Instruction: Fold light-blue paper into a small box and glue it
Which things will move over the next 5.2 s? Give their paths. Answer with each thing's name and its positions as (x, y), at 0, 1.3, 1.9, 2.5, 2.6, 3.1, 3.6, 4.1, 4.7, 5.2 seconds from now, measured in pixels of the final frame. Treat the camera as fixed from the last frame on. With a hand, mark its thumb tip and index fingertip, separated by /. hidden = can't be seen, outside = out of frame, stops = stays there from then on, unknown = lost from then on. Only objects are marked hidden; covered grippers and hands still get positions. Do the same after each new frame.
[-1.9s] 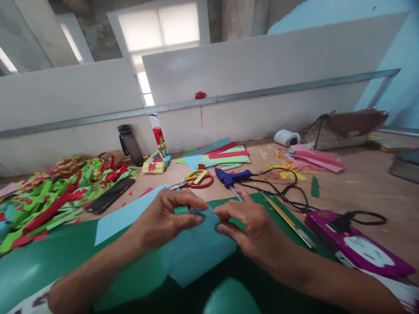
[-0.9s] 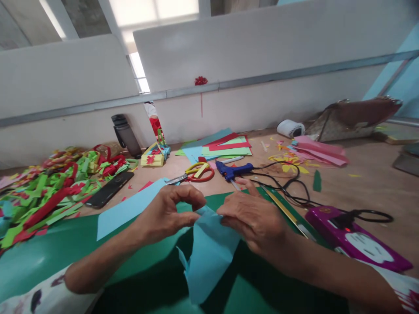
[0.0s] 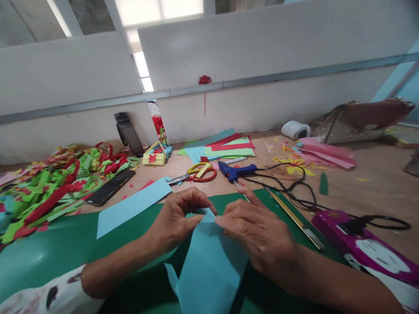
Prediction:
folded light-blue paper: (211, 264) (209, 286) (208, 294) (210, 299) (210, 299) (206, 302) (205, 302) (211, 301) (221, 291) (216, 290)
left hand: (218, 219)/(211, 212) (214, 235)/(210, 237) (211, 238)/(210, 239) (214, 244)/(215, 246) (214, 244)/(212, 247) (212, 233)/(216, 239) (212, 241)/(212, 253) (218, 240)/(217, 254) (208, 239)/(214, 244) (205, 237)/(209, 242)
right hand: (232, 229)/(217, 226) (232, 237)/(215, 244) (229, 244)/(216, 252) (227, 249)/(220, 255) (226, 249)/(219, 255) (230, 247)/(224, 263) (230, 245)/(222, 260) (221, 245)/(227, 252) (224, 235)/(228, 250) (223, 238)/(227, 252)

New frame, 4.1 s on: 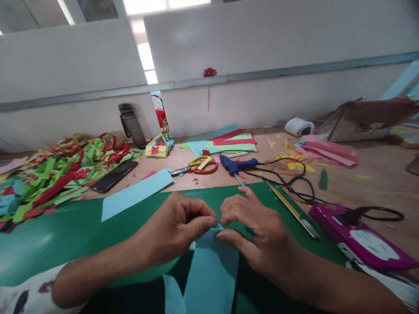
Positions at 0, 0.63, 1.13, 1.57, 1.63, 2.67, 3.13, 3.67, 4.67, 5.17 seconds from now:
folded light-blue paper: (209, 273) (219, 265) (215, 264) (211, 265) (211, 266) (212, 269) (212, 274) (222, 270) (206, 267) (206, 268)
left hand: (218, 221)/(217, 234) (208, 220)/(214, 226) (206, 219)/(209, 224) (215, 213)/(210, 228) (216, 213)/(209, 229) (215, 209)/(203, 240) (216, 213)/(212, 235) (212, 222)/(203, 236) (209, 223)/(212, 224) (214, 224)/(220, 231)
right hand: (220, 226)/(226, 232) (224, 218)/(227, 231) (222, 220)/(226, 233) (225, 219)/(226, 235) (225, 220)/(226, 235) (222, 225)/(228, 235) (221, 229)/(226, 238) (227, 228)/(228, 241) (232, 221)/(228, 235) (234, 227)/(229, 242)

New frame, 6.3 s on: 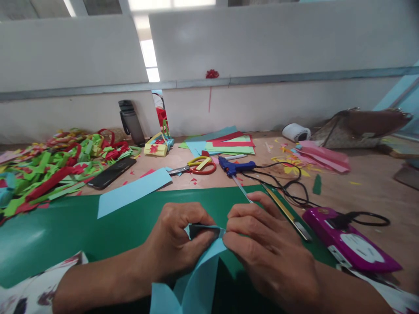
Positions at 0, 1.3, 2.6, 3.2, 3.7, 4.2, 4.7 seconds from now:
folded light-blue paper: (197, 279) (201, 281) (208, 282) (204, 273) (214, 264) (223, 267) (219, 268)
left hand: (210, 228)/(214, 241) (213, 234)/(226, 242) (218, 235)/(230, 244) (217, 222)/(213, 233) (216, 212)/(210, 226) (216, 219)/(216, 221) (217, 213)/(212, 221)
right hand: (242, 241)/(224, 247) (232, 245)/(228, 259) (228, 235)/(231, 235) (224, 221)/(222, 202) (225, 215)/(227, 228) (225, 209)/(232, 227) (221, 214)/(225, 224)

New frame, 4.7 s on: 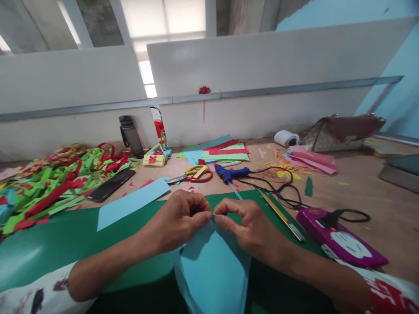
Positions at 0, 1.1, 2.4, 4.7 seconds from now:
folded light-blue paper: (215, 269) (213, 267) (199, 221) (199, 215)
blue hot glue gun: (227, 174) (227, 174) (225, 171) (248, 174)
left hand: (212, 217)/(208, 225) (212, 224)/(207, 230) (202, 196)/(201, 202) (207, 193)/(204, 207)
right hand: (215, 217)/(219, 226) (217, 218)/(217, 227) (225, 175)/(224, 179) (240, 184)/(238, 182)

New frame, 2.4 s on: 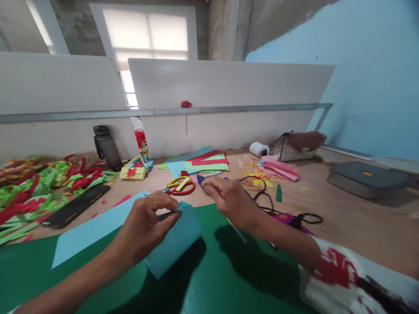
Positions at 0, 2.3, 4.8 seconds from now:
folded light-blue paper: (177, 239) (178, 232) (178, 226)
blue hot glue gun: (204, 182) (222, 184) hidden
left hand: (180, 212)/(180, 217) (186, 208)/(183, 223) (179, 203)/(179, 216)
right hand: (204, 187)/(204, 190) (217, 195)/(216, 193) unknown

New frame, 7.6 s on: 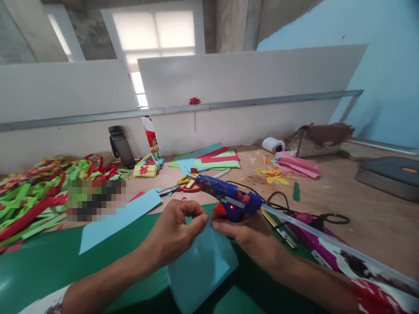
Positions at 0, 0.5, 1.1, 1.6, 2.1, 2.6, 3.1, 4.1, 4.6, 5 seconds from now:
folded light-blue paper: (202, 263) (201, 262) (203, 232) (204, 249) (161, 201) (179, 221) (196, 228) (197, 236) (206, 240) (200, 230)
blue hot glue gun: (231, 194) (232, 193) (239, 181) (235, 181) (217, 202) (216, 211) (222, 215) stops
left hand: (208, 216)/(204, 231) (207, 213)/(200, 227) (187, 190)/(196, 191) (197, 210)/(205, 197) (156, 178)/(168, 172) (172, 198)/(183, 185) (191, 207)/(193, 200) (204, 221)/(202, 227) (208, 217)/(203, 226) (200, 211)/(193, 219)
right hand: (212, 221)/(212, 218) (213, 217)/(214, 220) (219, 199)/(218, 192) (217, 197)/(218, 193) (235, 200)/(222, 183) (236, 209)/(217, 194) (199, 212)/(196, 204) (205, 210)/(205, 224) (203, 216)/(203, 223) (201, 241)/(200, 212)

